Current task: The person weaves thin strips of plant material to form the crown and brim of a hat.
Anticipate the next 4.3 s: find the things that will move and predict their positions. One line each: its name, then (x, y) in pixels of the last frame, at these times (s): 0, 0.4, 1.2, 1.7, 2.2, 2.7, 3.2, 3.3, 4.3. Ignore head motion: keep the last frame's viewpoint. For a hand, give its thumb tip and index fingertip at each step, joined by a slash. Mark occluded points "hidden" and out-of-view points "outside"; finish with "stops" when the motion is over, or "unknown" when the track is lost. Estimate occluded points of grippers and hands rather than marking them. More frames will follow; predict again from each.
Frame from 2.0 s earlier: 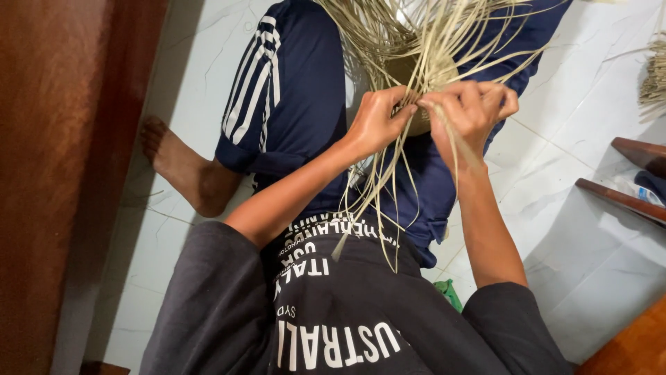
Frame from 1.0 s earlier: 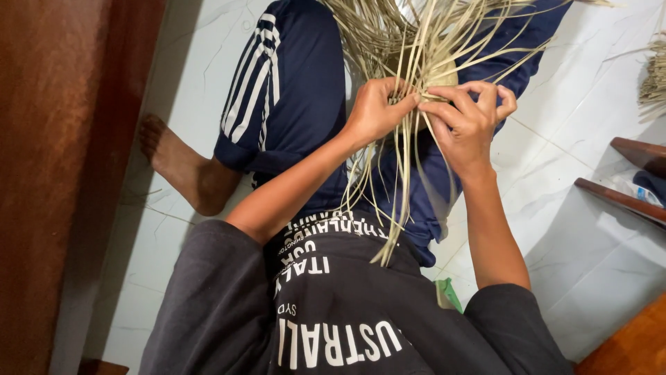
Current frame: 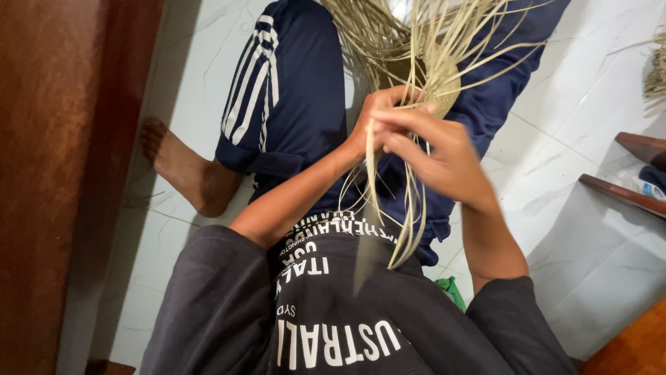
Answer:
left hand: (423, 107)/(427, 103) (420, 96)/(422, 92) (394, 104)/(379, 113) (389, 101)/(390, 100) (393, 98)/(398, 99) (394, 105)/(396, 107) (398, 103)/(400, 107) (400, 102)/(400, 107) (403, 95)/(407, 93)
right hand: (392, 130)/(383, 111) (425, 105)/(422, 128) (412, 110)/(409, 133) (417, 111)/(409, 126) (423, 115)/(426, 97) (404, 110)/(409, 98) (403, 101)/(401, 107) (406, 101)/(403, 110) (408, 104)/(410, 109)

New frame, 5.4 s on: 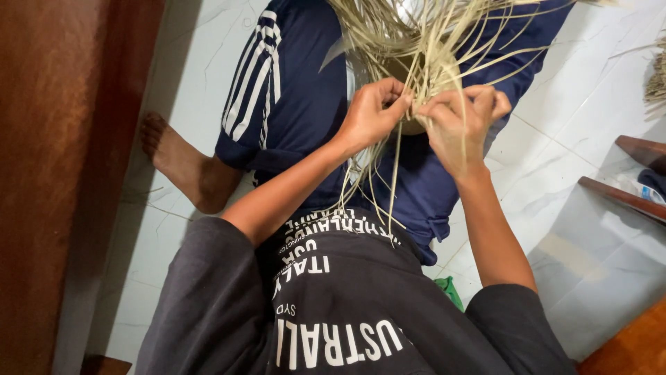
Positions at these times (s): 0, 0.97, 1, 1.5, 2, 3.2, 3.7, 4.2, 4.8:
partly woven straw hat with loose strands: (420, 79) (417, 83) (417, 82) (419, 84) (416, 87) (424, 87) (421, 84) (425, 84) (433, 87)
left hand: (408, 99)/(411, 97) (410, 102)/(417, 98) (411, 103)/(417, 100) (413, 102)/(416, 101) (412, 103)/(412, 104) (362, 91)/(371, 107) (415, 100)/(416, 105) (413, 117)/(401, 107) (399, 107)/(391, 115)
right hand: (421, 99)/(426, 114) (422, 94)/(424, 100) (421, 93)/(426, 99) (420, 100)/(424, 106) (422, 87)/(432, 91) (351, 110)/(354, 109) (427, 111)/(412, 130) (414, 111)/(407, 126) (418, 118)/(406, 128)

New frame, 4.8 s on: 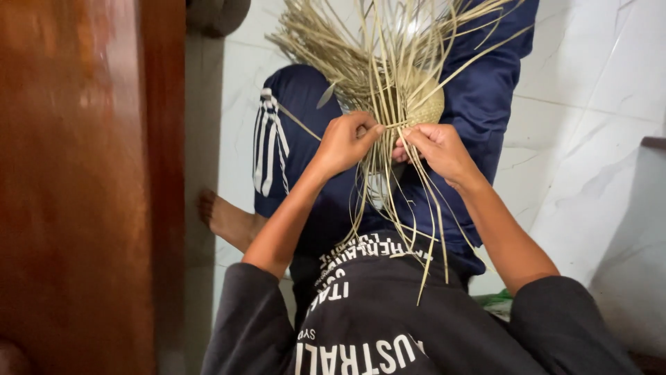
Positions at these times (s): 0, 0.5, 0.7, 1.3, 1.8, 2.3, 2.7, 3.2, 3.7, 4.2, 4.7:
left hand: (382, 126)/(377, 135) (381, 134)/(383, 128) (385, 134)/(386, 129) (385, 130)/(392, 128) (388, 131)/(381, 129) (390, 127)/(395, 125) (394, 128)/(399, 124) (394, 125)/(397, 122) (395, 127)/(396, 127) (397, 126)/(399, 130) (399, 126)/(399, 121)
right hand: (403, 131)/(396, 142) (410, 133)/(403, 144) (423, 131)/(416, 126) (400, 127)/(413, 134) (391, 123)/(412, 125) (396, 120)/(413, 123) (405, 121)/(409, 128) (412, 126)/(412, 135) (405, 127)/(415, 135) (401, 125)/(417, 123) (405, 115)/(415, 114)

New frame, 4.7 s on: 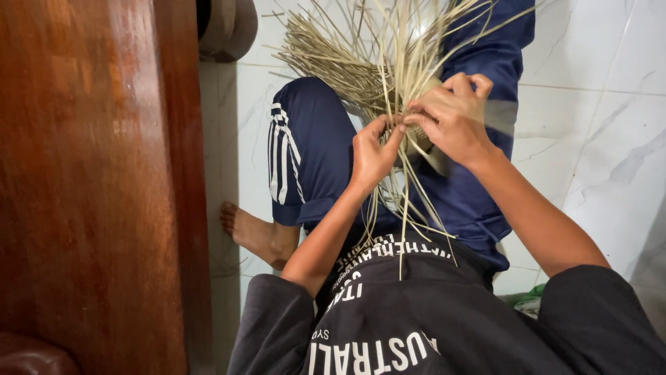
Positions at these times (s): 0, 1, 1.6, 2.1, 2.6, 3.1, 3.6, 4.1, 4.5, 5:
partly woven straw hat with loose strands: (410, 100) (411, 104) (417, 109) (404, 88) (401, 80) (401, 78) (391, 72) stops
left hand: (399, 122)/(399, 118) (402, 120)/(404, 118) (401, 125)/(399, 129) (381, 112)/(380, 106) (385, 101)/(371, 118) (380, 100)/(383, 99) (379, 91)/(382, 89) (383, 83)/(386, 85) (380, 86)/(383, 86) (382, 82)/(389, 76)
right hand: (405, 112)/(414, 109) (408, 111)/(422, 118) (321, 171)/(323, 167) (403, 118)/(404, 132) (398, 112)/(399, 126) (404, 108)/(402, 117) (388, 92)/(394, 87) (386, 97)/(382, 97) (378, 77)/(384, 75) (385, 79)/(400, 69)

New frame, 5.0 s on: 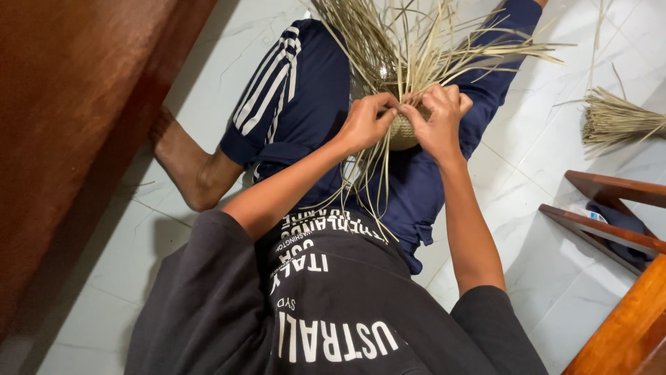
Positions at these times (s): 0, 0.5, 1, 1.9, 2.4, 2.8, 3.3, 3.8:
right hand: (397, 108)/(414, 107) (400, 112)/(408, 108) (408, 103)/(419, 108) (404, 116)/(416, 126) (407, 114)/(419, 113) (410, 115)/(414, 126) (410, 104)/(416, 108) (404, 131)/(411, 135)

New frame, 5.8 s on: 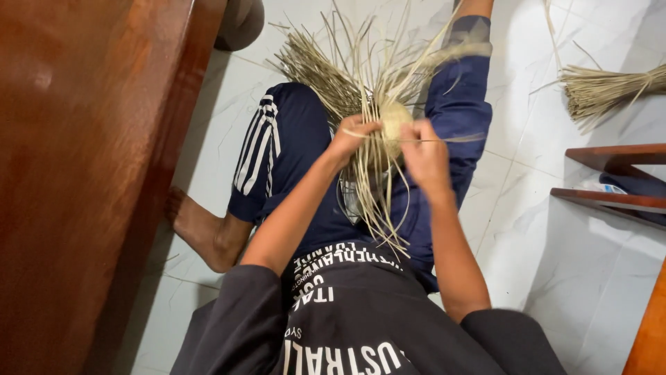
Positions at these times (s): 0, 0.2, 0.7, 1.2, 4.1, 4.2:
partly woven straw hat with loose strands: (383, 121) (400, 115) (389, 79) (342, 74) (424, 82) (427, 73)
left hand: (381, 125)/(379, 124) (407, 107)/(405, 108) (372, 75)/(365, 69) (140, 106)/(174, 104) (426, 63)/(398, 68) (433, 63)/(408, 69)
right hand: (395, 128)/(394, 136) (410, 131)/(391, 156) (404, 131)/(388, 130) (327, 161)/(329, 150) (393, 144)/(381, 133) (393, 148)/(372, 135)

